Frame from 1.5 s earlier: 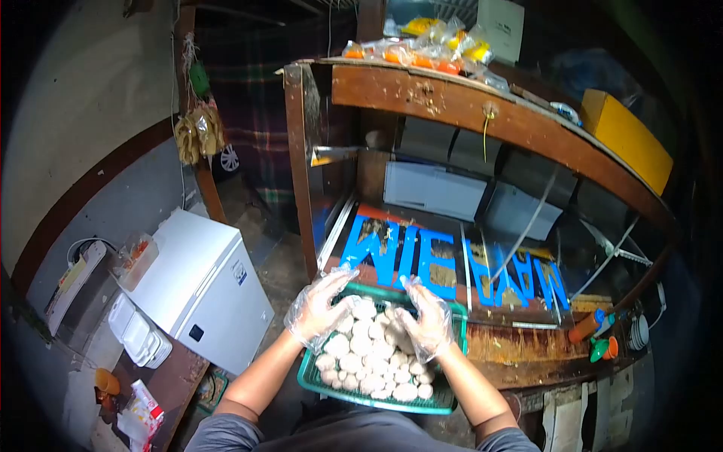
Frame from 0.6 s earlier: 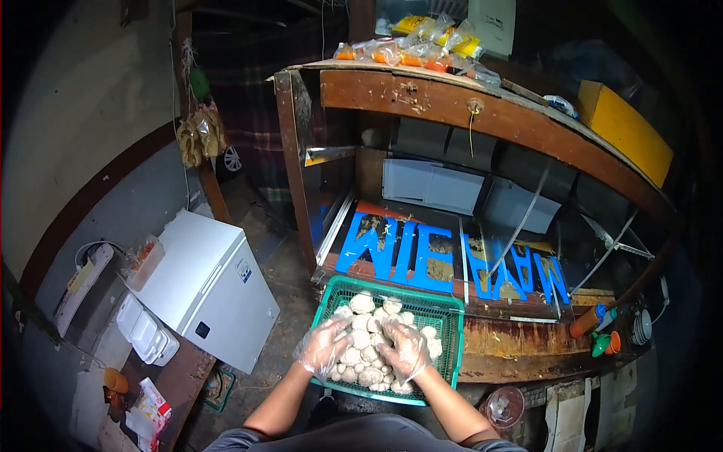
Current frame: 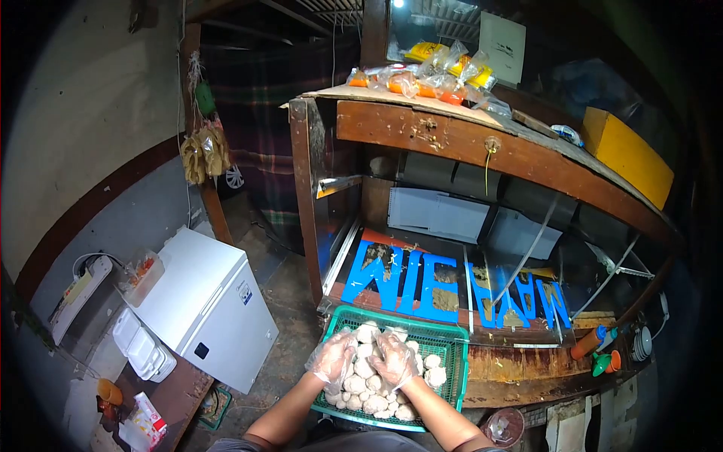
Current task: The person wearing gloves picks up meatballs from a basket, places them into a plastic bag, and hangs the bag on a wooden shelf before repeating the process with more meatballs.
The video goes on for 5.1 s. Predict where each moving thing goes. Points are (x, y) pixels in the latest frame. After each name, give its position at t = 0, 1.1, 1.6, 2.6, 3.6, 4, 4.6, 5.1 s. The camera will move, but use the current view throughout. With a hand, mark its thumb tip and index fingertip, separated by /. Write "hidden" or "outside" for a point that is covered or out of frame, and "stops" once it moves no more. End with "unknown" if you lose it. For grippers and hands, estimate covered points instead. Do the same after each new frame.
large white meatball: (365, 351) (361, 334) (361, 341) (370, 371) (385, 394) (383, 392) (387, 394) (383, 399)
left hand: (351, 348)/(354, 333) (362, 347)/(363, 332) (361, 346)/(365, 337) (356, 371)/(363, 360) (370, 399)/(375, 380) (370, 394)/(371, 379) (369, 395)/(373, 381) (368, 400)/(372, 383)
right hand: (372, 358)/(379, 336) (370, 349)/(377, 322) (366, 353)/(375, 336) (368, 385)/(378, 361) (384, 402)/(385, 381) (381, 400)/(386, 379) (385, 403)/(389, 378) (381, 411)/(385, 384)

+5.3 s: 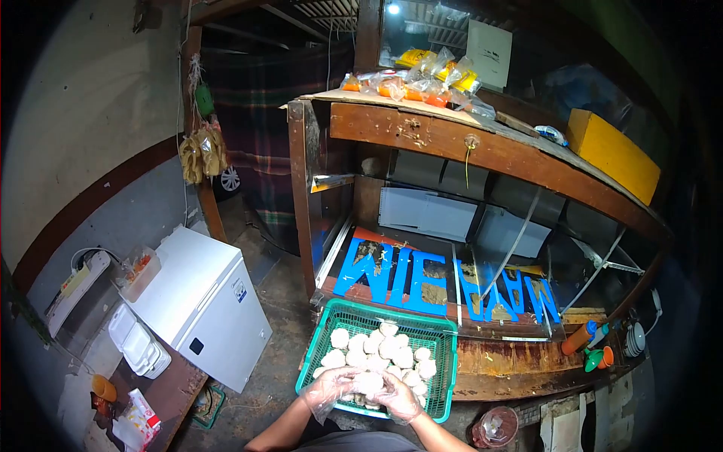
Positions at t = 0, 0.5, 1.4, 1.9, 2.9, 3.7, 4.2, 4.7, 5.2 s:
large white meatball: (368, 383) (351, 367) (353, 341) (362, 286) (366, 176) (359, 164) stops
left hand: (357, 388)/(361, 371) (330, 373)/(342, 355) (332, 351)/(341, 326) (344, 295)/(349, 276) (357, 188)/(347, 170) (357, 179)/(349, 163) (361, 197)/(350, 179) (374, 291)/(379, 266) (342, 359)/(353, 343)
right hand: (370, 396)/(374, 372) (350, 381)/(356, 356) (351, 356)/(364, 334) (359, 304)/(374, 279) (371, 187)/(378, 175) (364, 169)/(368, 154) (364, 195)/(369, 171) (376, 285)/(382, 253) (380, 362)/(392, 339)

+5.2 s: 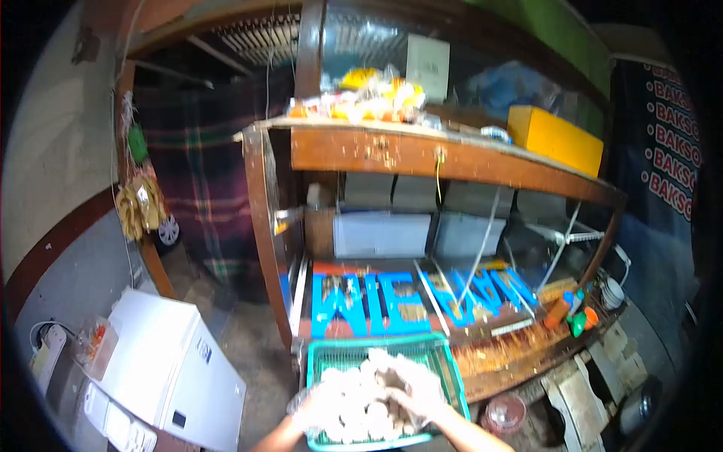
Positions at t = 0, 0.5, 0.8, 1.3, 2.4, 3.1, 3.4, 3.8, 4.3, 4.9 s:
large white meatball: hidden (385, 374) (385, 374) (385, 374) (383, 373) (383, 375) (384, 375) (378, 378) (367, 396) (364, 403)
left hand: (347, 401)/(353, 381) (350, 411)/(351, 393) (353, 409)/(352, 390) (356, 401)/(351, 382) (366, 370)/(375, 360) (371, 368)/(375, 367) (376, 369)/(376, 366) (363, 378)/(362, 376) (354, 402)/(360, 385) (352, 409)/(355, 390)
right hand: (389, 392)/(393, 366) (402, 398)/(412, 375) (387, 405)/(397, 383) (384, 396)/(404, 367) (383, 387)/(395, 364) (382, 389)/(395, 364) (384, 388)/(393, 360) (382, 391)/(387, 368) (372, 410)/(375, 389) (368, 416)/(371, 395)

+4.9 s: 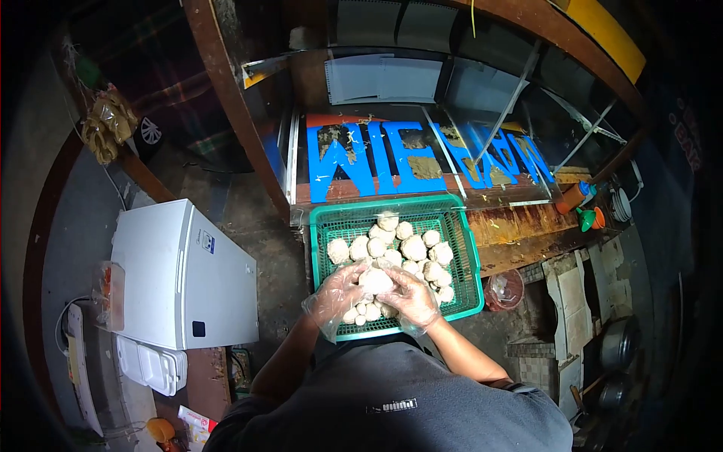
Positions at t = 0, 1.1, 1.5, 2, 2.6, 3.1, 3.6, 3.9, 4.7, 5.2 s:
large white meatball: (376, 281) (365, 287) (370, 289) (367, 261) (363, 180) (352, 97) (346, 66) (345, 46) (341, 36) (339, 35)
left hand: (363, 291)/(366, 266) (347, 300)/(343, 281) (351, 301)/(346, 281) (348, 274)/(343, 252) (343, 194)/(336, 174) (334, 111)/(330, 96) (332, 77)/(325, 65) (331, 56)/(326, 46) (329, 44)/(325, 38) (326, 44)/(320, 34)
right hand: (381, 298)/(383, 272) (376, 306)/(378, 272) (375, 309)/(382, 274) (375, 282)/(379, 249) (371, 203)/(378, 163) (360, 120)/(363, 84) (352, 84)/(358, 58) (355, 58)/(356, 36) (346, 37)/(345, 20) (351, 48)/(351, 31)

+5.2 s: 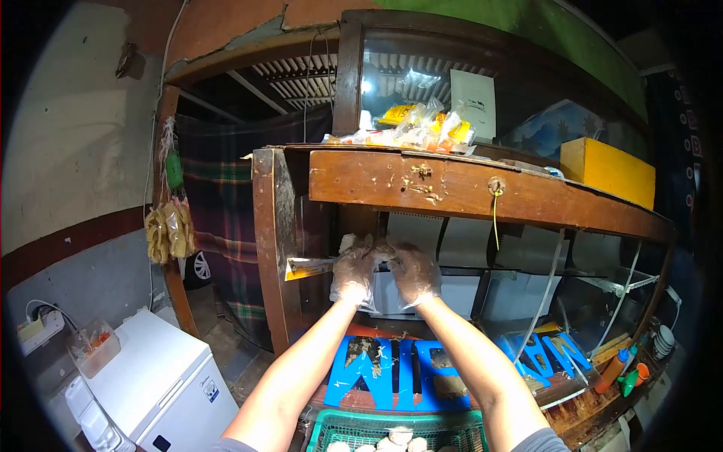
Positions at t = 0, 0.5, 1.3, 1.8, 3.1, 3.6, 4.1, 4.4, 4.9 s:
left hand: (370, 256)/(367, 245) (373, 258)/(369, 248) (378, 268)/(376, 254) (381, 271)/(379, 263) outside/(348, 445) outside outside outside outside
right hand: (391, 263)/(393, 246) (390, 269)/(393, 241) (385, 283)/(387, 246) (389, 276)/(390, 242) outside/(424, 439) outside outside stops

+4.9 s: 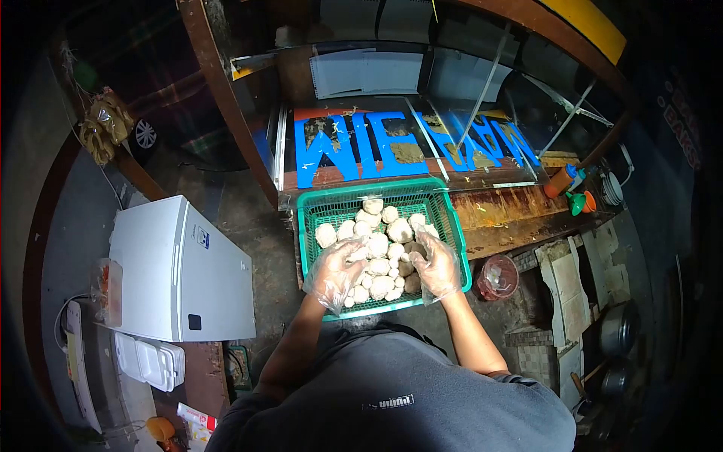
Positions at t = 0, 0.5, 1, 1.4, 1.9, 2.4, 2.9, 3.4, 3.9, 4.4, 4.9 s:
large white meatball: (376, 244) (376, 244) (376, 244) (351, 252) (350, 254) (353, 255) (352, 254) (354, 251) (358, 244) (355, 253) (345, 246)
left hand: (362, 264)/(359, 246) (399, 252)/(393, 234) (365, 256)/(357, 239) (350, 264)/(341, 246) (350, 263)/(345, 244) (349, 260)/(347, 242) (352, 263)/(346, 245) (354, 260)/(349, 235) (357, 260)/(345, 226) (345, 273)/(336, 243) (335, 265)/(327, 238)
right hand: (415, 255)/(420, 234) (430, 256)/(430, 234) (409, 256)/(405, 234) (373, 260)/(365, 243) (360, 264)/(359, 245) (359, 263)/(355, 240) (363, 255)/(356, 241) (358, 259)/(358, 235) (368, 258)/(362, 225) (369, 272)/(363, 240) (359, 260)/(358, 236)

